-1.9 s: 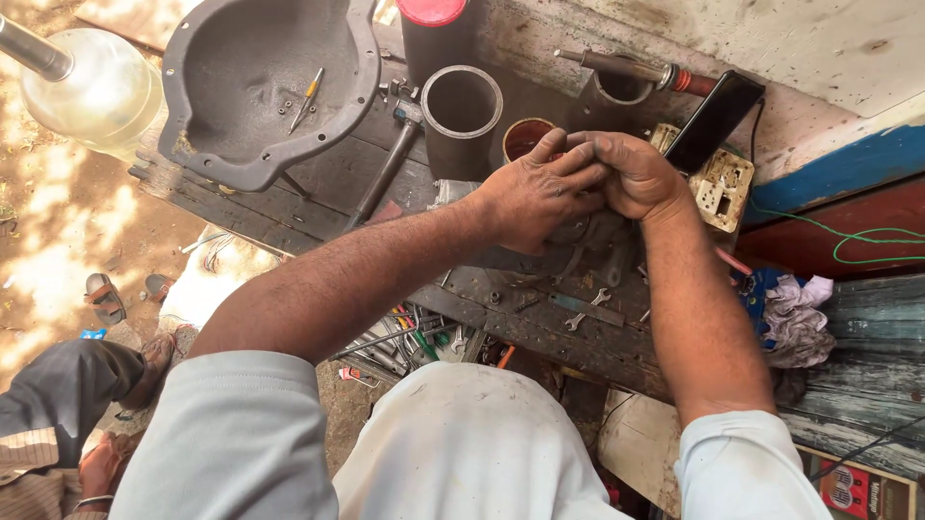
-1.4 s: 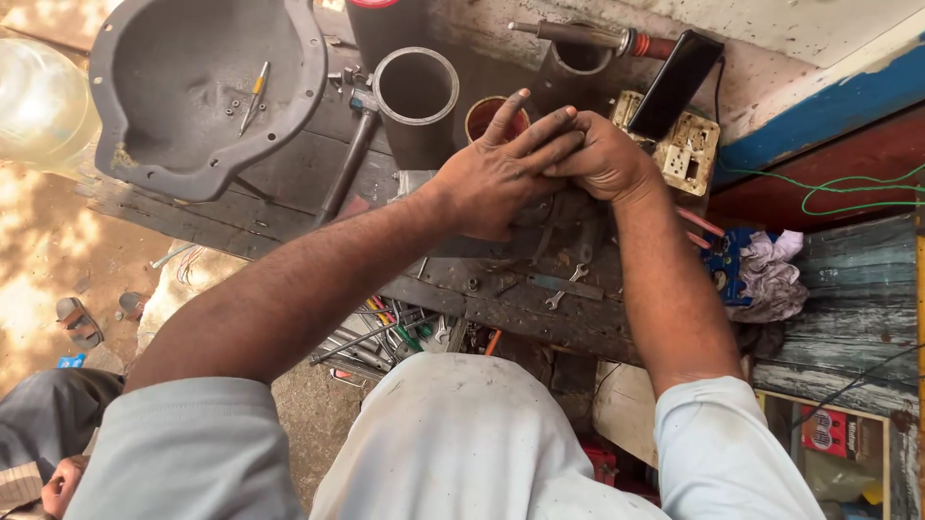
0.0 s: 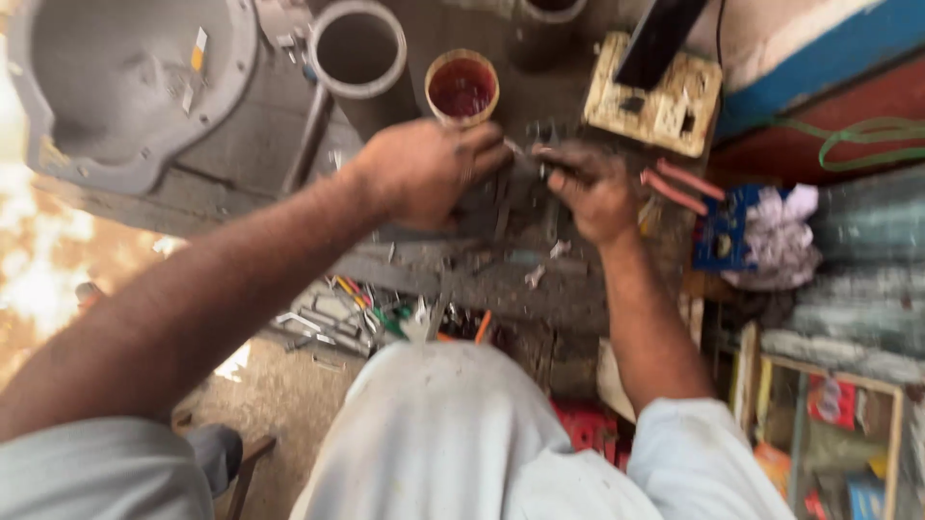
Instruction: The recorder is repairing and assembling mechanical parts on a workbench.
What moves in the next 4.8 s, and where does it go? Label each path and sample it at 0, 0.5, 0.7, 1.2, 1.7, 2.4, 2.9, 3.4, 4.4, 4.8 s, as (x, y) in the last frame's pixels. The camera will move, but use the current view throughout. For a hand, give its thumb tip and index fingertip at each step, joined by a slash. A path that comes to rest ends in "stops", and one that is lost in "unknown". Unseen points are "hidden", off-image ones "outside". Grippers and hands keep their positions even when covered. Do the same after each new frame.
grey starter motor: (455, 209) (477, 192) (478, 188) (477, 192) (470, 169) (498, 206) (491, 193) (498, 199) (484, 198) (480, 211)
long T-handle socket wrench: (618, 221) (618, 221) (618, 221) (618, 221) (618, 221) (618, 221) (618, 221) (618, 221) (673, 227) (658, 215)
steel bolt: (520, 152) (542, 175) (541, 176) (540, 181) (534, 172) (548, 183) (546, 183) (535, 192) stops
left hand: (454, 218)/(503, 135) (445, 228)/(505, 157) (448, 227)/(504, 162) (456, 221)/(502, 160) (483, 233)/(496, 156) (489, 228)/(525, 153) (494, 239)/(506, 162) (471, 238)/(487, 164) (478, 248)/(481, 162) (476, 257)/(482, 176)
right hand: (547, 181)/(543, 153) (538, 191)/(546, 176) (539, 184)/(548, 178) (539, 202)/(539, 185) (535, 189)/(538, 175) (548, 197)/(553, 181) (541, 194)/(546, 181) (596, 176)/(588, 153) (772, 282)/(747, 260) (747, 236)/(751, 220)

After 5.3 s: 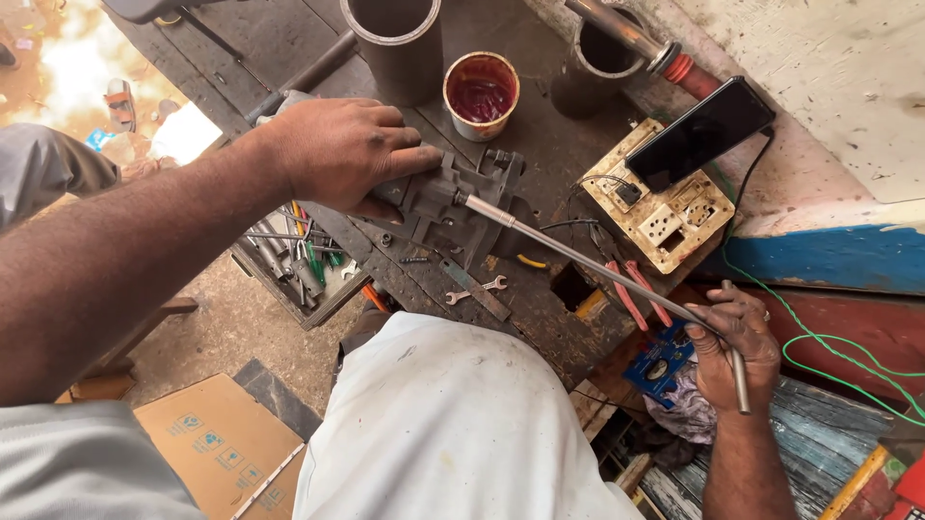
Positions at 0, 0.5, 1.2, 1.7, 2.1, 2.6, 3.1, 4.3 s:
right hand: (685, 327)/(693, 312) (676, 315)/(683, 300) (700, 332)/(710, 320) (678, 335)/(687, 325) (680, 337)/(692, 326) (676, 340)/(681, 332) (687, 334)/(698, 324) (726, 330)/(739, 302)

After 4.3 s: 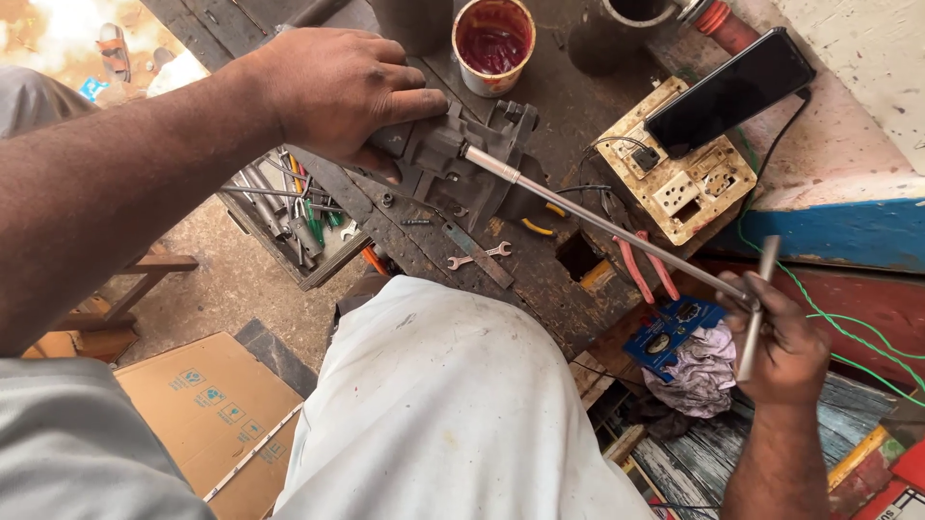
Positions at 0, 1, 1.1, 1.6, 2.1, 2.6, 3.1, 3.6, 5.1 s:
grey starter motor: (412, 134) (411, 134) (411, 134) (403, 128) (404, 132) (404, 136) (399, 135) stops
long T-handle socket wrench: (607, 227) (589, 214) (594, 211) (585, 202) (596, 207) (596, 206) (598, 203) (589, 202) (586, 209)
left hand: (388, 184)/(441, 101) (388, 176)/(436, 97) (391, 174)/(440, 95) (381, 174)/(430, 91) (381, 178)/(430, 95) (386, 181)/(431, 98) (384, 182)/(426, 98) (386, 182)/(418, 104) (379, 192)/(418, 102)
right hand: (731, 309)/(747, 280) (734, 268)/(735, 238) (734, 283)/(754, 238) (729, 248)/(735, 213) (727, 269)/(736, 240) (719, 274)/(729, 253) (722, 294)/(743, 255) (749, 253)/(740, 210) (755, 267)/(752, 226)

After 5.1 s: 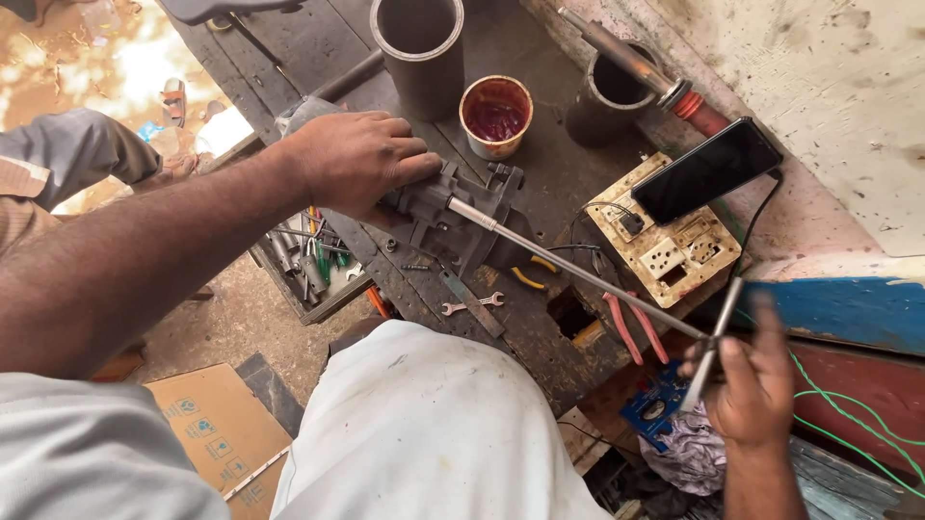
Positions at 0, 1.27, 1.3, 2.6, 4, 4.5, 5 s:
grey starter motor: (409, 191) (417, 193) (418, 192) (413, 188) (415, 161) (419, 184) (425, 161)
long T-handle socket wrench: (578, 272) (601, 280) (605, 280) (503, 292) stops
left hand: (390, 235)/(435, 163) (388, 234)/(440, 167) (387, 234)/(440, 167) (416, 234)/(437, 177) (476, 161)/(472, 164) (437, 214)/(445, 179) (433, 215)/(452, 166)
right hand: (731, 341)/(730, 304) (723, 349)/(697, 351) (726, 352)/(700, 354) (438, 250)/(440, 147) (293, 66)/outside (434, 238)/(463, 109) (375, 288)/(378, 278)

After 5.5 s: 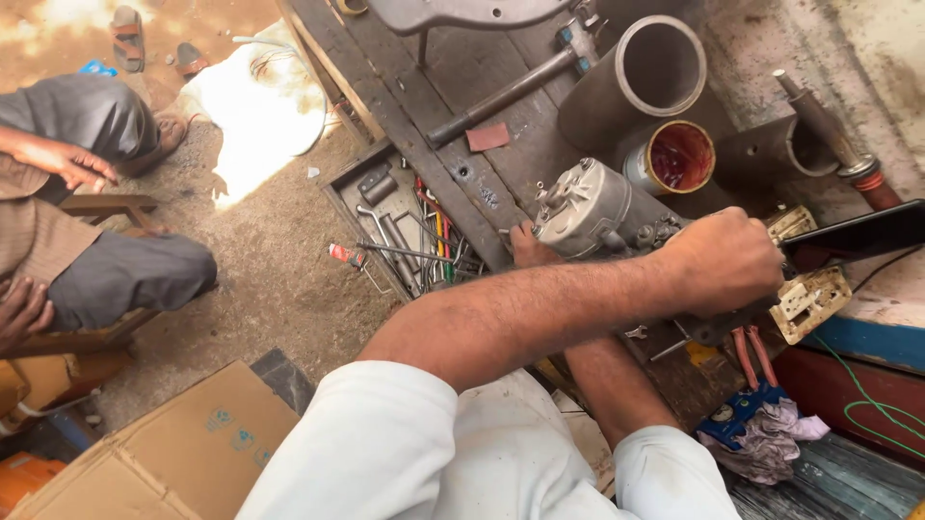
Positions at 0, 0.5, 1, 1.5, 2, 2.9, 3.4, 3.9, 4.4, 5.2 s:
grey starter motor: (629, 231) (640, 238) (651, 248) (644, 277) (644, 277) (644, 277) (644, 277) (644, 277) (644, 277) (641, 288)
steel bolt: hidden hidden (810, 279) (850, 443) outside (586, 407) (643, 438) (670, 423) (694, 268) (649, 302)
left hand: (744, 287)/(735, 278) (750, 290)/(740, 284) (759, 290)/(788, 262) outside outside (608, 429)/(617, 411) (686, 478)/(677, 455) (718, 499)/(712, 486) (521, 310)/(457, 278) (572, 210)/(552, 184)
right hand: (509, 259)/(514, 244) (707, 374)/(699, 371) (821, 288)/(827, 272) (820, 445)/(811, 439) outside (632, 442)/(628, 429) (705, 493)/(699, 482) (722, 516)/(743, 490) (748, 318)/(763, 308) (703, 356)/(716, 346)

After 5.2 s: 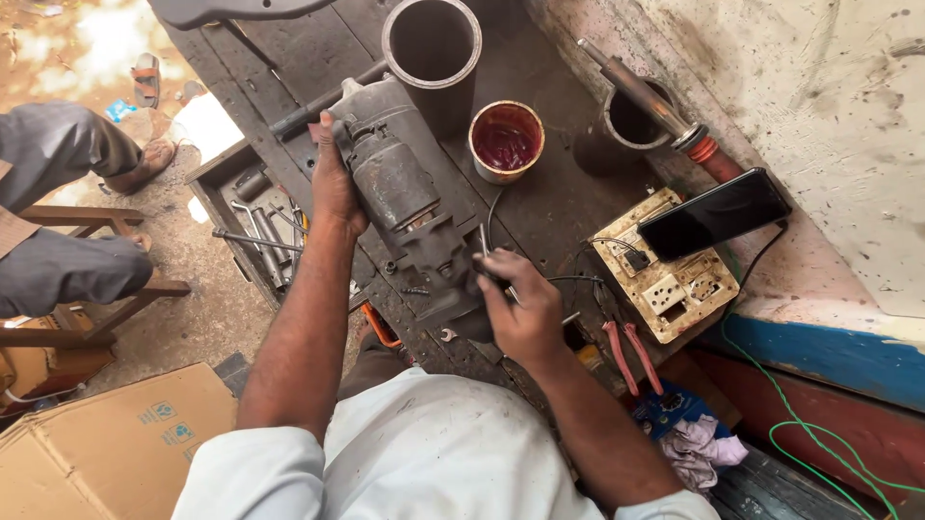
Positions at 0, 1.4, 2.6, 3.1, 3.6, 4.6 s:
grey starter motor: (412, 202) (432, 179) (416, 184) (418, 192) (422, 182) (402, 194)
left hand: (322, 118)/(363, 116) (403, 132)/(408, 112) (443, 184)/(418, 141) (461, 212)/(424, 151) (469, 235)/(427, 154) (455, 229)/(410, 145)
right hand: (483, 276)/(489, 262) (491, 275)/(493, 260) (440, 302)/(486, 212) (435, 291)/(480, 210) (432, 288)/(469, 190) (424, 267)/(458, 194)

